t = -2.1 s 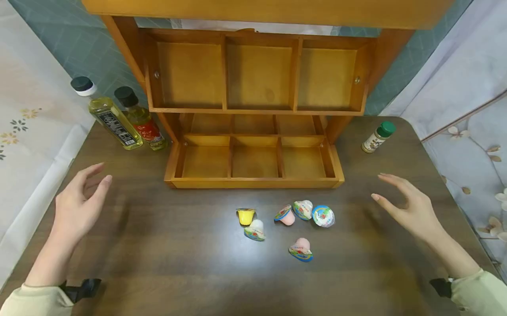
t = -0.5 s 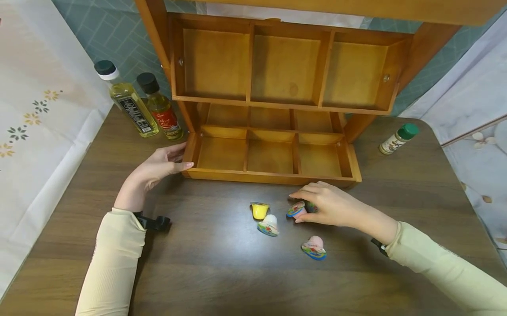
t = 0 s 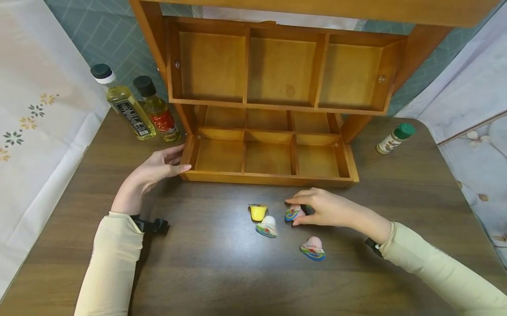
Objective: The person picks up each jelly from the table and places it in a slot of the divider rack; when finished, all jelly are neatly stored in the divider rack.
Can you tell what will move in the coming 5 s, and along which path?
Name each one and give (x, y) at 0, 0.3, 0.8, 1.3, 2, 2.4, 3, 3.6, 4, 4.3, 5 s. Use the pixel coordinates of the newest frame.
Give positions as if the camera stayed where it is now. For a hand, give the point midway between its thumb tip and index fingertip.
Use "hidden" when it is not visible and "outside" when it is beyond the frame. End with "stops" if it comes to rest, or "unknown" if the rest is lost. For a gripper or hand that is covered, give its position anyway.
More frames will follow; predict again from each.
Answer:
pink jelly cup: (294, 213) (295, 211) (298, 205) (274, 179) (222, 146) (212, 148) (206, 149) (208, 147) stops
right hand: (288, 214) (289, 211) (291, 205) (269, 182) (214, 149) (207, 150) (203, 153) (201, 151) (214, 151) (226, 162) (277, 221)

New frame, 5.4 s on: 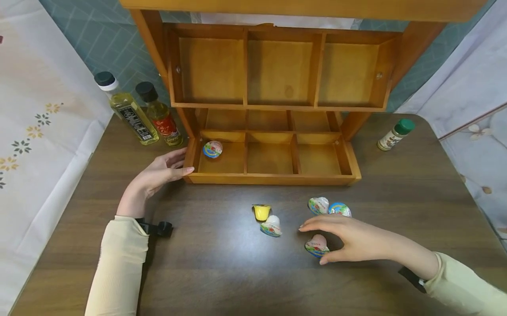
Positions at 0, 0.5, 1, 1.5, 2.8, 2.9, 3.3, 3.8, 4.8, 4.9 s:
pink jelly cup: (317, 246) (317, 249) (317, 245) (315, 236) (236, 154) (232, 154) (226, 159) (226, 159) (220, 162) (221, 161)
right hand: (308, 246) (312, 255) (312, 251) (311, 242) (228, 157) (224, 157) (217, 160) (220, 160) (216, 165) (216, 165)

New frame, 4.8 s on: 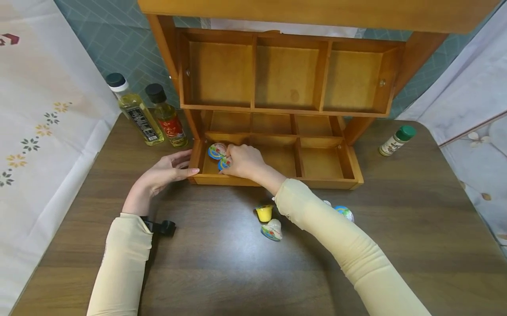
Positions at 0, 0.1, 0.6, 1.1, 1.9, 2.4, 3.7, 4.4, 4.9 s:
white jelly cup: (272, 230) (272, 230) (272, 230) (272, 230) (272, 230) (272, 230) (274, 233) (277, 223) (278, 188)
right hand: (221, 166) (221, 166) (223, 165) (230, 164) (254, 218) (269, 236) (268, 238) (271, 225) (272, 192)

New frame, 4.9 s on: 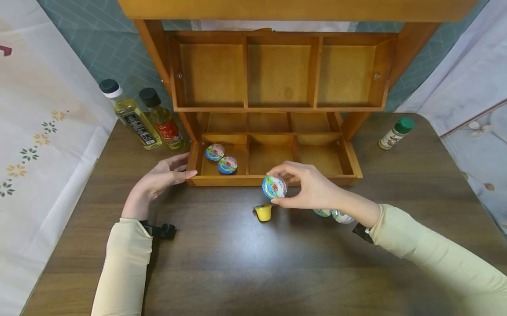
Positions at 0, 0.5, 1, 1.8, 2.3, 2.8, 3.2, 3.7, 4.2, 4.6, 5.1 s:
white jelly cup: (274, 187) (259, 162) (258, 152) stops
right hand: (268, 191) (253, 163) (253, 152) (257, 152) (257, 150) (259, 152) (259, 174) (265, 201) (258, 208) stops

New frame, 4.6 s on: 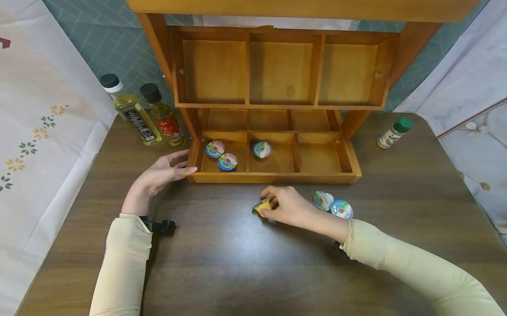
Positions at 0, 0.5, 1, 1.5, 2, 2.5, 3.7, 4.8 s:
yellow jelly cup: (262, 208) (261, 209) (259, 204) (269, 181) (280, 159) (277, 162) (276, 163) (281, 163)
right hand: (259, 206) (257, 207) (258, 204) (269, 184) (278, 163) (276, 163) (281, 167) (307, 177)

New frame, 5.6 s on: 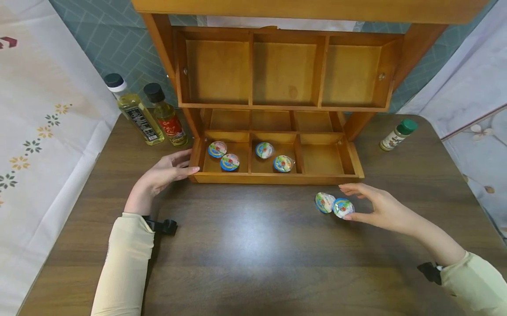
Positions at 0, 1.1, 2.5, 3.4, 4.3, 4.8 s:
white jelly cup: (343, 208) (344, 209) (350, 198) (322, 148) (312, 148) (312, 148)
right hand: (341, 204) (342, 208) (345, 200) (318, 148) (308, 147) (311, 148)

